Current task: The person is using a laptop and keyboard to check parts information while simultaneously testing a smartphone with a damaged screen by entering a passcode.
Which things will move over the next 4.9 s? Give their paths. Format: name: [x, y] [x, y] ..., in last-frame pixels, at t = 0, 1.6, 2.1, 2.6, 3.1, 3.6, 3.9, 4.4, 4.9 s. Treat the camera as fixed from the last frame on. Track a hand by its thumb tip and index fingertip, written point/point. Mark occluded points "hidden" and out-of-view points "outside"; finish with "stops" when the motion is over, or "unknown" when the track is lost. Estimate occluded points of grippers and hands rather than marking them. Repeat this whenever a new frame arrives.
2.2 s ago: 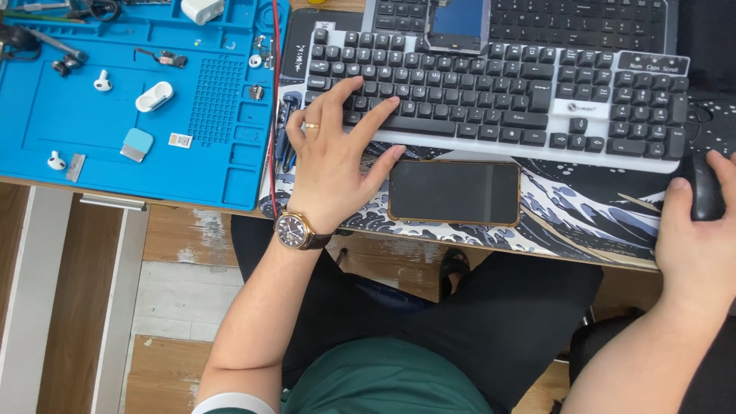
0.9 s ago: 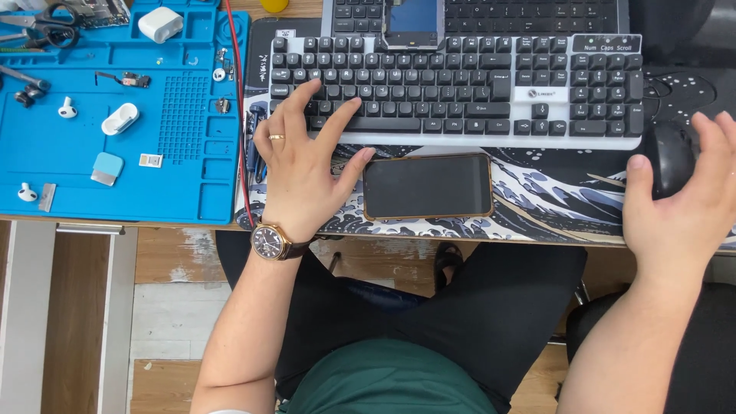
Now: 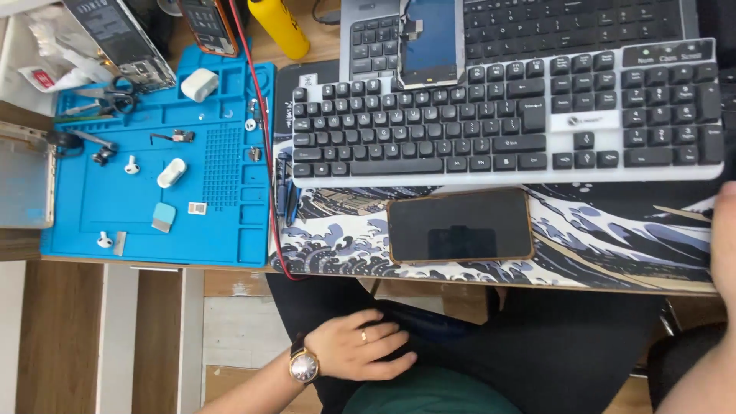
left hand: [398, 353]/[406, 349] [325, 337]/[317, 330] [342, 329]/[353, 304] [419, 356]/[416, 318] [442, 328]/[441, 296] [445, 333]/[455, 305] [446, 333]/[452, 304] [451, 326]/[453, 299] [452, 327]/[452, 300]

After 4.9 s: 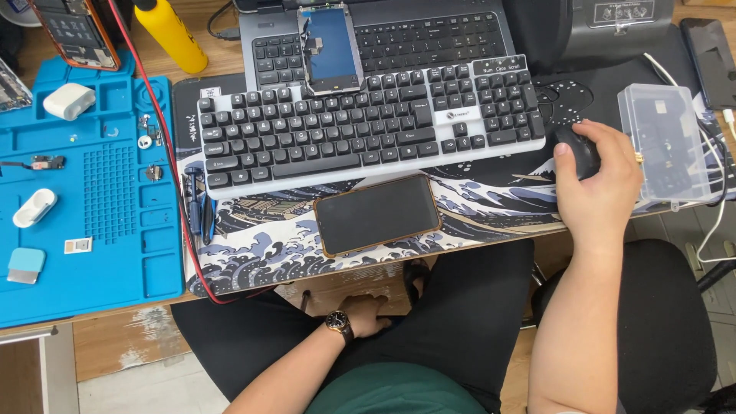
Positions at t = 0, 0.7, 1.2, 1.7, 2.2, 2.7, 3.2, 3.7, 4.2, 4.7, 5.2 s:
left hand: [391, 323]/[386, 300] [392, 322]/[387, 298] [392, 323]/[387, 300] [391, 323]/[387, 299] [392, 323]/[387, 299] [392, 323]/[387, 301] [391, 326]/[387, 304] [395, 349]/[388, 314] [284, 231]/[286, 232] [291, 239]/[273, 228] [318, 245]/[297, 224]

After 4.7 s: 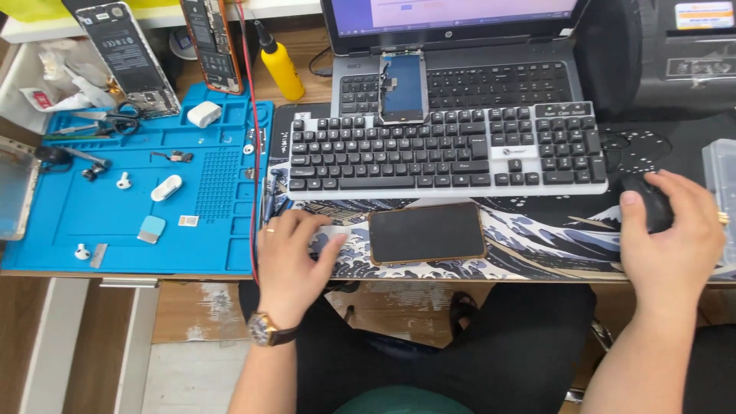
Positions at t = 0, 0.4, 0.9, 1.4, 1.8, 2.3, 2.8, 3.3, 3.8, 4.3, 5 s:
left hand: [342, 236]/[330, 225] [364, 243]/[350, 224] [391, 253]/[366, 214] [406, 259]/[376, 205] [410, 258]/[377, 204] [409, 259]/[377, 205] [410, 258]/[377, 204] [408, 257]/[376, 203] [408, 257]/[375, 203] [406, 258]/[374, 206] [403, 271]/[374, 213]

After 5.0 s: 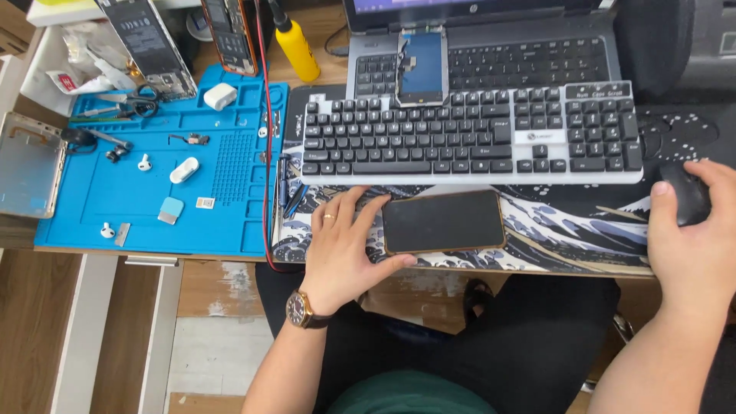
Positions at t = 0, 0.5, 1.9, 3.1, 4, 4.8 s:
smartphone in amber case: [443, 222] [405, 248] [448, 22] [460, 26] [457, 37] [456, 34]
black computer mouse: [684, 193] [673, 199] [663, 179] stops
left hand: [412, 261]/[385, 201] [408, 289]/[363, 222] [394, 10]/outside [410, 40]/outside [435, 55]/outside [440, 56]/outside
right hand: [665, 193]/[684, 170] [653, 194]/[675, 172] [466, 40]/outside [473, 50]/[464, 21] [477, 38]/[475, 4] [462, 50]/[468, 18]

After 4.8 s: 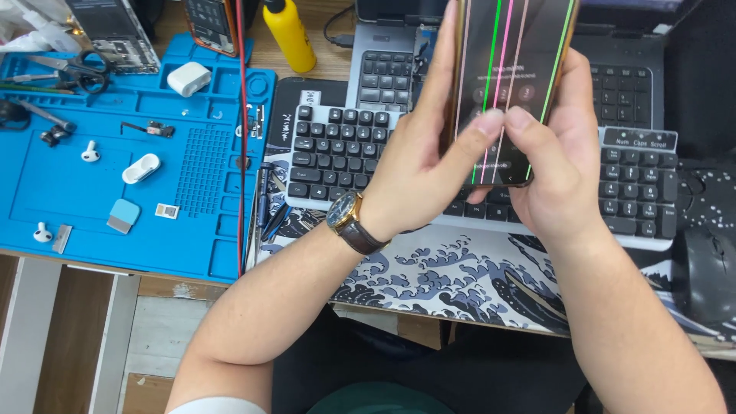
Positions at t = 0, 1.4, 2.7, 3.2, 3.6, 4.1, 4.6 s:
smartphone in amber case: [506, 75] [513, 85] [507, 88] [506, 96] stops
left hand: [490, 119]/[453, 13] [460, 100]/[456, 2] [437, 109]/[459, 12] [433, 118]/[454, 17] [429, 127]/[456, 16] [438, 131]/[457, 21] [438, 127]/[455, 22]
right hand: [518, 110]/[525, 56] [507, 126]/[529, 65] [499, 125]/[525, 65] [494, 132]/[524, 75] [490, 138]/[521, 82] stops

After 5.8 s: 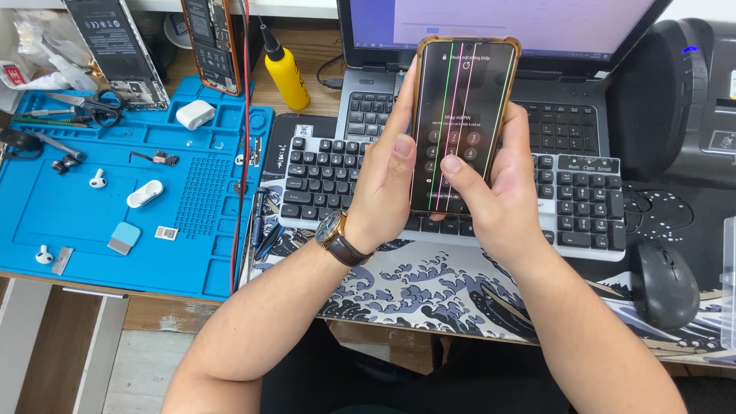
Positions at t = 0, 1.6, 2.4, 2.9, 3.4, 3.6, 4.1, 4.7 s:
smartphone in amber case: [460, 124] [461, 140] [454, 127] [457, 125] [457, 117] stops
left hand: [404, 141]/[416, 68] [404, 152]/[425, 95] [400, 144]/[415, 79] [403, 148]/[408, 75] [401, 150]/[410, 68] [400, 144]/[413, 62] [405, 143]/[413, 66] [431, 148]/[421, 72]

